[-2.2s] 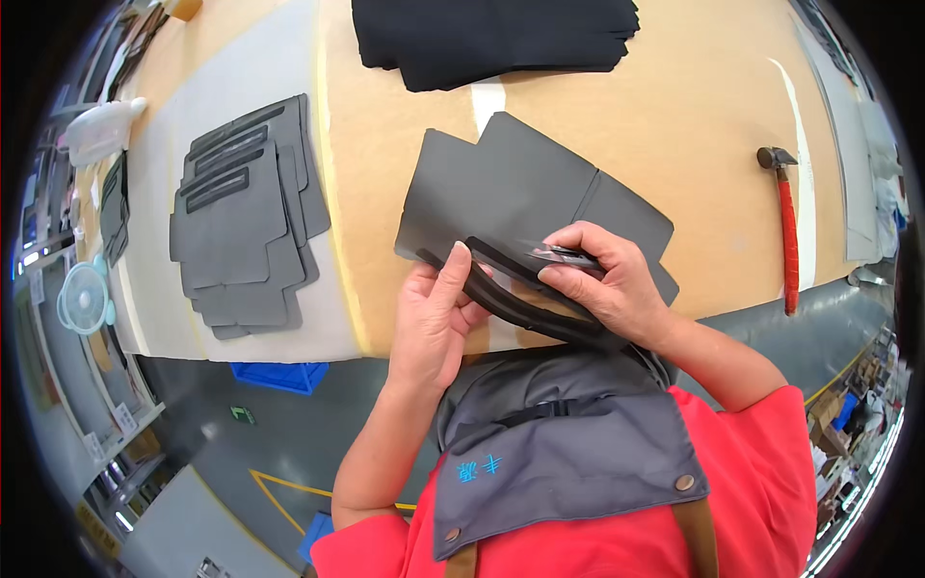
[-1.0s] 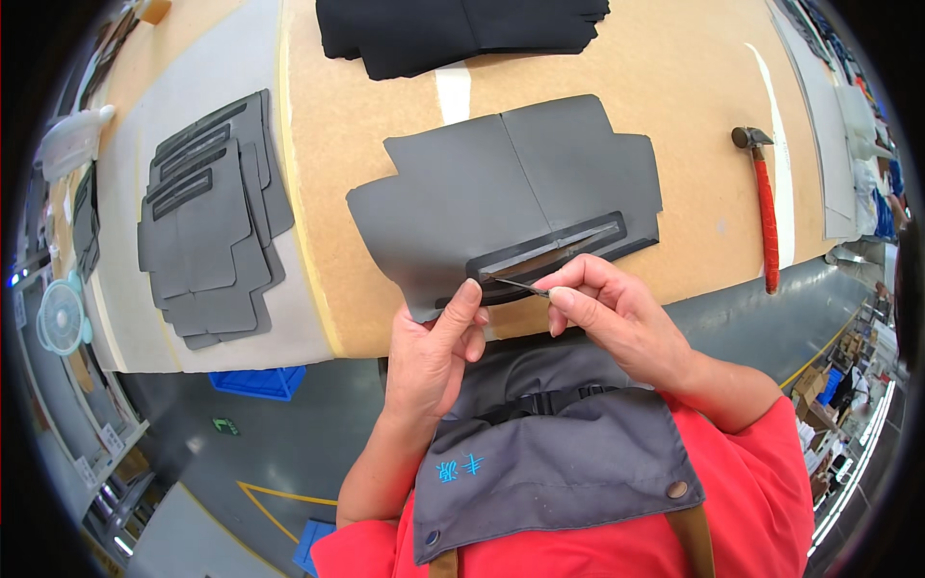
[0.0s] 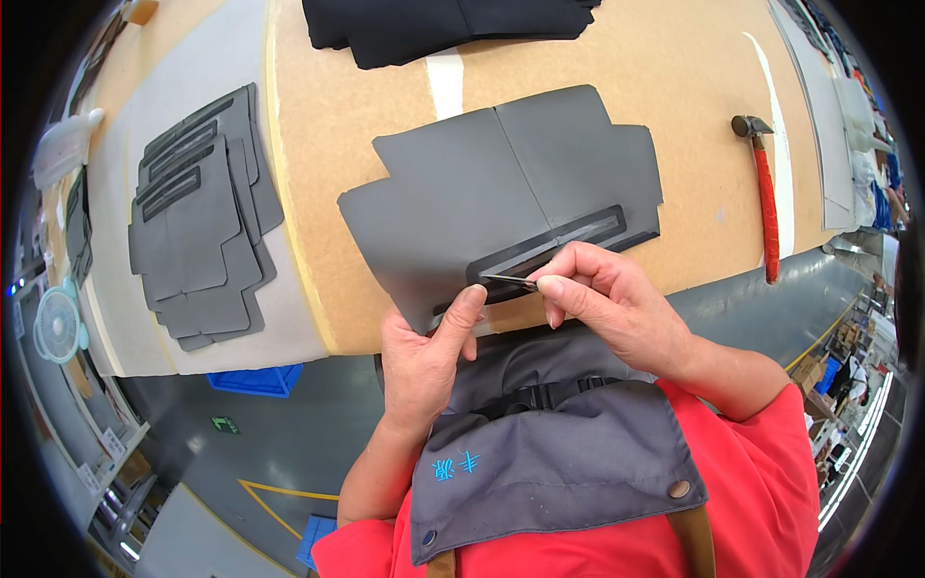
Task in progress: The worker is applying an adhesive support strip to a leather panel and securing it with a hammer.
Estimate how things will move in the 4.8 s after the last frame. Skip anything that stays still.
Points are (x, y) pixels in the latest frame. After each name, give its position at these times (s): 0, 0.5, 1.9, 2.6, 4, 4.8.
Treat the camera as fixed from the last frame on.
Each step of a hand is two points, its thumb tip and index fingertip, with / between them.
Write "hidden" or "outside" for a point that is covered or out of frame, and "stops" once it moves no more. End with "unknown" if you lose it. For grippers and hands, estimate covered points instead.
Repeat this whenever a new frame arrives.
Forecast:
gray slotted leather panel: (509, 195) (508, 196) (549, 269) (527, 272) hidden (551, 245)
metal thread snips: (528, 283) (526, 284) (535, 152) (519, 147) hidden (532, 134)
left hand: (475, 287)/(474, 290) (477, 289)/(472, 293) (494, 228)/(470, 196) (475, 237)/(475, 219) unknown
right hand: (544, 283)/(531, 290) (542, 282)/(537, 297) (516, 191)/(533, 172) (529, 179)/(519, 161) unknown

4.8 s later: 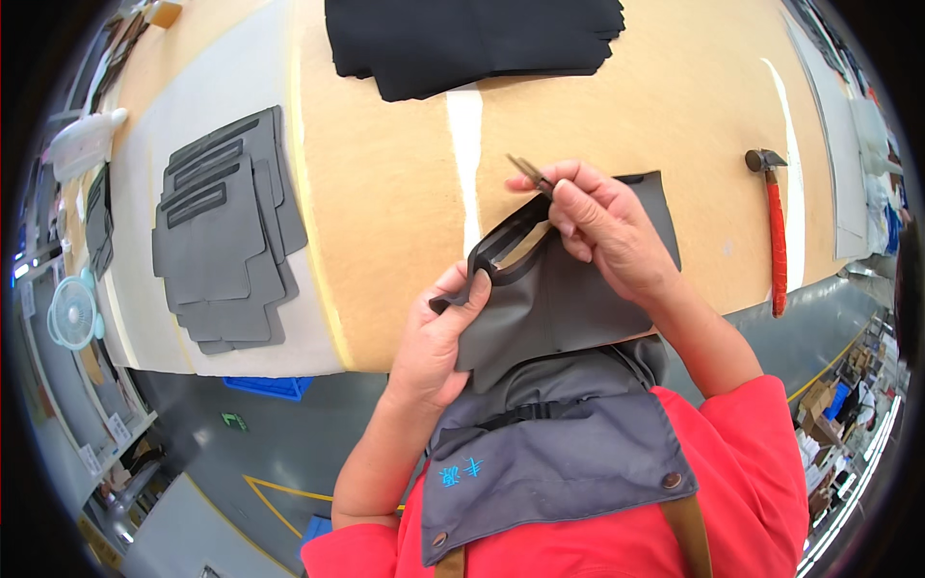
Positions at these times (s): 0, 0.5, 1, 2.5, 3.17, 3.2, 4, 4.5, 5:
gray slotted leather panel: (556, 282) (563, 282) (567, 291) (524, 306) (516, 310) stops
metal thread snips: (541, 181) (545, 285) (547, 286) (674, 88) stops
left hand: (481, 269)/(498, 251) (484, 278)/(493, 266) (494, 288)/(500, 285) (439, 271)/(440, 254) (454, 281)/(431, 269) (454, 280)/(431, 268) (423, 258)/(417, 259) (417, 256)/(411, 262) (419, 254)/(403, 245)
right hand: (562, 187)/(535, 184) (557, 286)/(550, 291) (558, 285)/(556, 297) (536, 235)/(532, 173) (458, 261)/(470, 257) (458, 261)/(471, 258) (485, 266)/(471, 235) (490, 274)/(478, 250) (489, 271)/(475, 250)

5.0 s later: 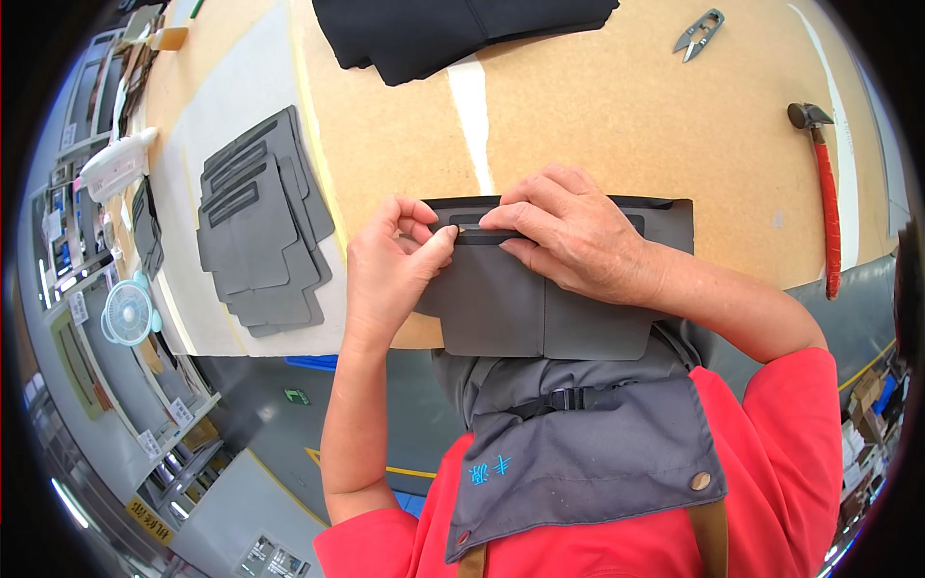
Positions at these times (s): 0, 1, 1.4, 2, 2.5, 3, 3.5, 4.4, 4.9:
gray slotted leather panel: (546, 280) (533, 272) (541, 249) (541, 247) (540, 253) (560, 239) stops
left hand: (448, 230)/(432, 222) (524, 199)/(496, 154) (566, 195)/(552, 182) (563, 194)/(562, 189) (571, 192)/(572, 192) (569, 236)/(563, 212) (562, 249)/(564, 240) (556, 250)/(558, 239) (552, 246)/(554, 238)
right hand: (517, 245)/(498, 224) (618, 179)/(624, 153) (594, 177)/(589, 169) (586, 196)/(593, 175) (596, 182)/(603, 172) (619, 160)/(628, 158) (625, 159)/(634, 164) (623, 147)/(635, 139) (612, 154)/(622, 141)

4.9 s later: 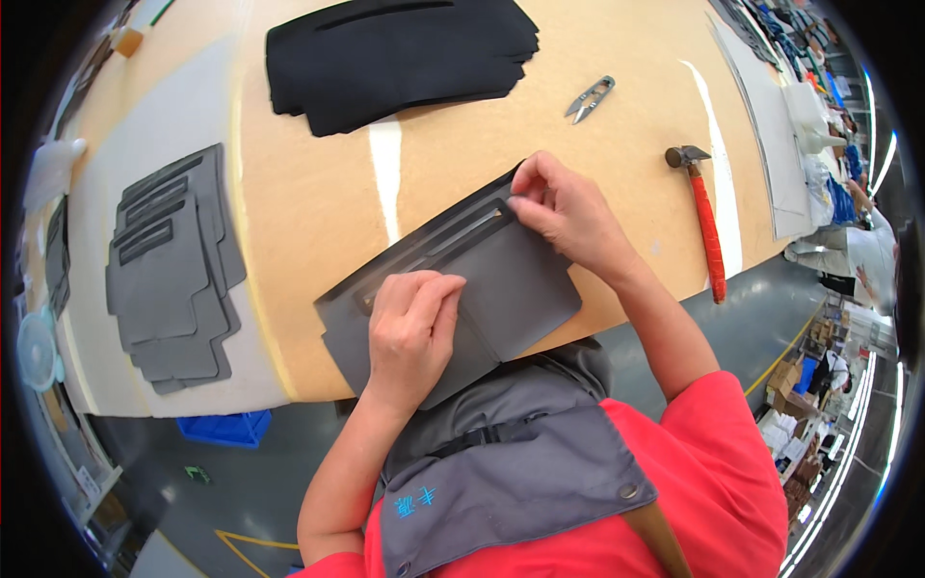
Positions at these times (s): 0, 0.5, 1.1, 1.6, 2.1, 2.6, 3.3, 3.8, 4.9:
gray slotted leather panel: (460, 286) (443, 308) (441, 309) (454, 304) (453, 306) (454, 309) stops
left hand: (455, 291)/(457, 281) (365, 315)/(323, 264) (387, 305)/(376, 266) (373, 267)/(367, 265) (374, 264)/(367, 261) (374, 260)/(369, 260) (376, 257)/(368, 258) (375, 288)/(385, 258) (382, 310)/(402, 271)
right hand: (509, 205)/(518, 194) (439, 253)/(458, 228) (424, 282)/(426, 252) (422, 270)/(418, 254) (433, 275)/(407, 260) (437, 285)/(406, 260) unknown

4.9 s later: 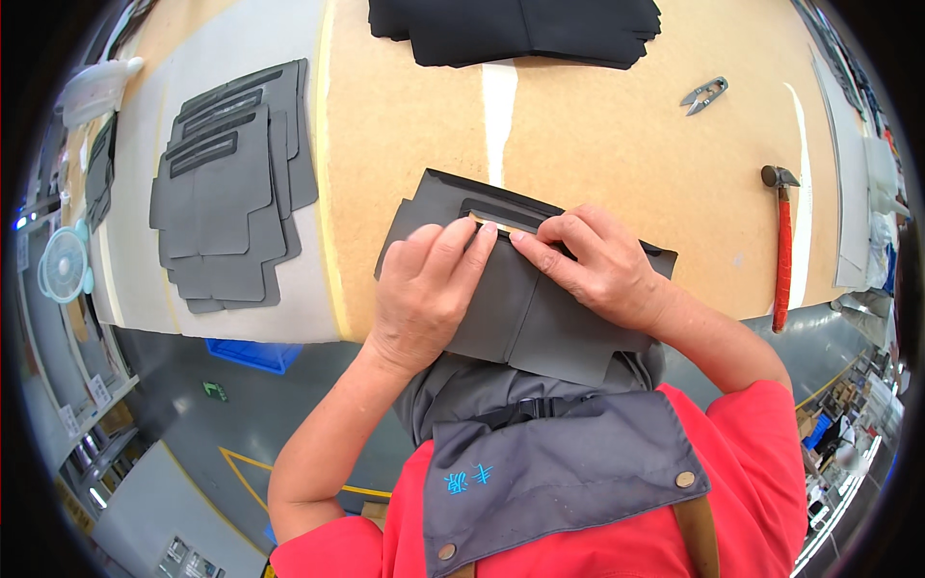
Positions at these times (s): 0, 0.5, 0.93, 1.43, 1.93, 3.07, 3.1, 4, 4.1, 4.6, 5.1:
gray slotted leather panel: (530, 279) (529, 284) (528, 288) (529, 291) (528, 295) (524, 297) (522, 298) (517, 298) stops
left hand: (456, 261)/(487, 225) (460, 270)/(488, 229) (484, 284)/(511, 241) (492, 292)/(523, 250) (503, 302)/(535, 260) (499, 305)/(539, 264) (496, 304)/(537, 263) (525, 319)/(552, 275) (524, 318)/(553, 274) (545, 323)/(571, 280) (553, 329)/(580, 286)
right hand: (557, 258)/(523, 237) (554, 261)/(538, 242) (560, 267)/(541, 242) (575, 276)/(554, 251) (581, 282)/(559, 257) (590, 292)/(571, 267) (590, 292)/(572, 267) (604, 294)/(580, 275) (605, 295)/(580, 277) (620, 299)/(603, 279) (628, 300)/(609, 283)

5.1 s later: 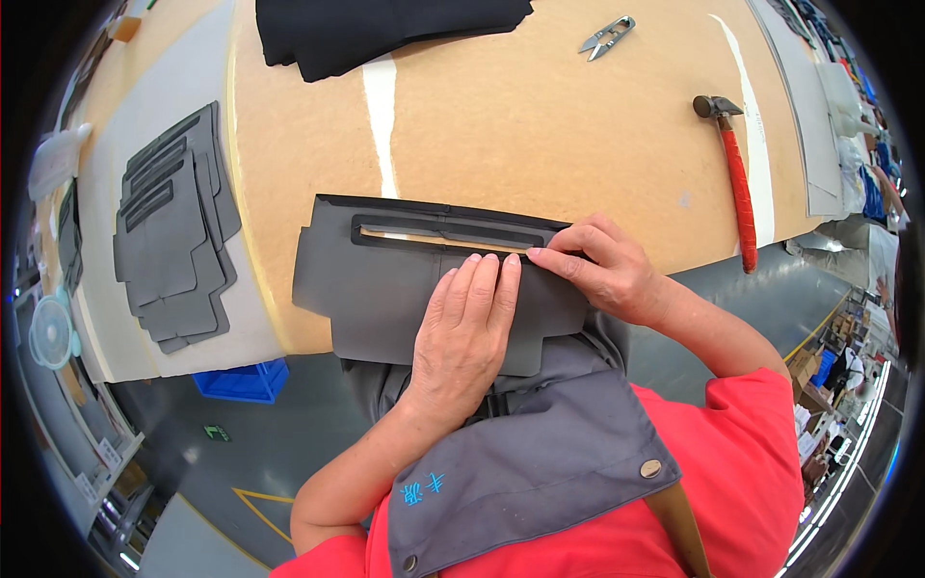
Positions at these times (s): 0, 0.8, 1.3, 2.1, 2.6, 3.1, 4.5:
gray slotted leather panel: (441, 286) (443, 285) (423, 237) (425, 196) stops
left hand: (490, 309)/(508, 260) (489, 311)/(512, 261) (376, 264)/(383, 231) (354, 273)/(344, 267) (355, 269)/(345, 264) (354, 269)/(344, 265) (350, 295)/(355, 255)
right hand: (568, 265)/(539, 251) (575, 276)/(542, 258) (460, 180)/(450, 168) (400, 256)/(403, 247) (410, 264)/(386, 256) (422, 275)/(381, 262) (416, 266)/(379, 247)

